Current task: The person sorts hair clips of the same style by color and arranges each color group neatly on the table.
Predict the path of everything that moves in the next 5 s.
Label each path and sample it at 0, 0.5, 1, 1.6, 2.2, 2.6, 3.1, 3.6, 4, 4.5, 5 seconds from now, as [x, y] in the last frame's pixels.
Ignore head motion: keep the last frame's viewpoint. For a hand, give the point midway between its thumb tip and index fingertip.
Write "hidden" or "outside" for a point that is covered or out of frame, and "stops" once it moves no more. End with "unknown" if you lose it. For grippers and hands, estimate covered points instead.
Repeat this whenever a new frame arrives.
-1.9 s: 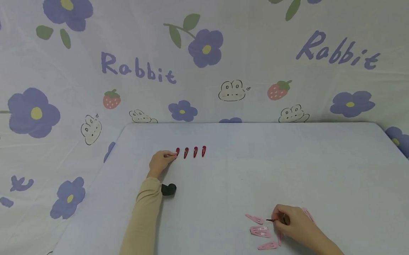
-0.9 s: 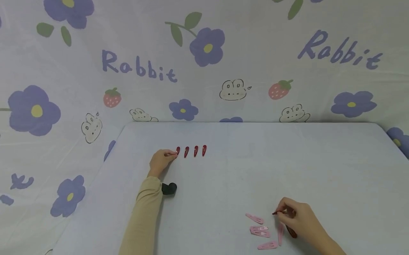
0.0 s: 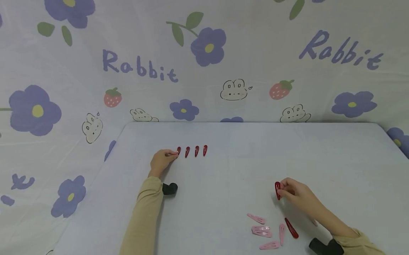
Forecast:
red snap hair clip: [278, 191] [260, 168] [244, 157] [226, 151] [216, 148] stops
right hand: [275, 184] [259, 164] [243, 154] [227, 149] [218, 146] [218, 148] [217, 148] [218, 148] [217, 140] [239, 146] [264, 168]

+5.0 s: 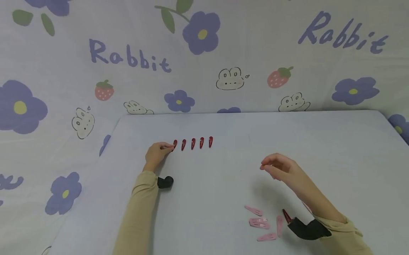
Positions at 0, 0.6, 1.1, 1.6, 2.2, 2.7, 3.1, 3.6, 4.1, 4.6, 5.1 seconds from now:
red snap hair clip: [288, 217] [288, 217] [288, 217] [290, 219] [287, 208] [288, 202] [285, 199] [267, 176] [259, 162] [246, 152] [231, 146]
right hand: [261, 161] [276, 188] [279, 202] [282, 209] [281, 200] [282, 190] [279, 187] [262, 169] [255, 156] [245, 148] [231, 142]

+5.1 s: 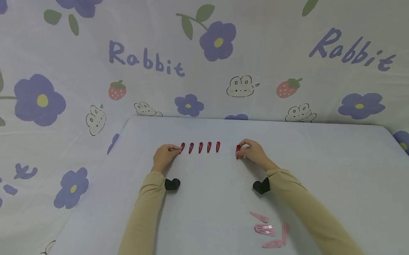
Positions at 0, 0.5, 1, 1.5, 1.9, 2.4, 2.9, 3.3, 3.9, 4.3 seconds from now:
red snap hair clip: [238, 151] [230, 147] [224, 146] stops
right hand: [238, 148] [231, 145] [226, 144] [227, 144] [227, 144] [227, 142] [236, 148] [249, 154] [293, 171] [315, 186]

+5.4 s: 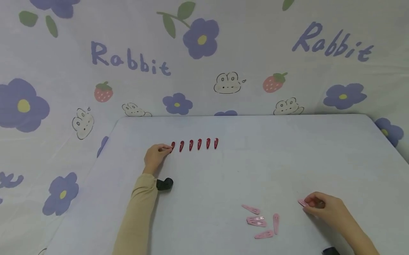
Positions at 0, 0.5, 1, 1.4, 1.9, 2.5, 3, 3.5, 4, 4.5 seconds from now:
pink snap hair clip: [252, 209] [252, 209] [252, 209] [252, 210] [253, 214] [252, 211] [235, 195] [203, 172] [176, 170] [167, 168]
left hand: [178, 147] [178, 140] [240, 184] [251, 199] [254, 205] [253, 204] [241, 187] [209, 167] [185, 164] [174, 162]

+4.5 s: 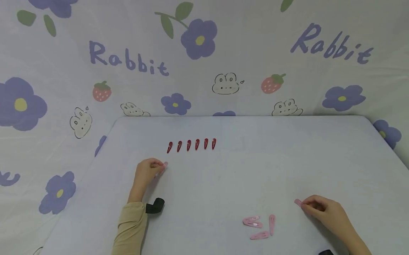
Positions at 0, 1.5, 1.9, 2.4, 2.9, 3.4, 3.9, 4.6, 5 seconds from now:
pink snap hair clip: [300, 204] [302, 203] [289, 190] [239, 168] [197, 168] [178, 166] stops
right hand: [296, 197] [296, 195] [283, 182] [239, 164] [202, 162] [185, 160] stops

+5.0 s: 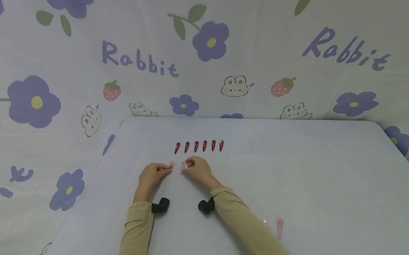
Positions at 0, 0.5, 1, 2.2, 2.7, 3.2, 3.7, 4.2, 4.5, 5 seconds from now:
pink snap hair clip: [260, 228] [260, 228] [260, 228] [253, 225] [254, 222] stops
right hand: [190, 163] [199, 161] [242, 173] [252, 213] [253, 209] [256, 206] [256, 210] stops

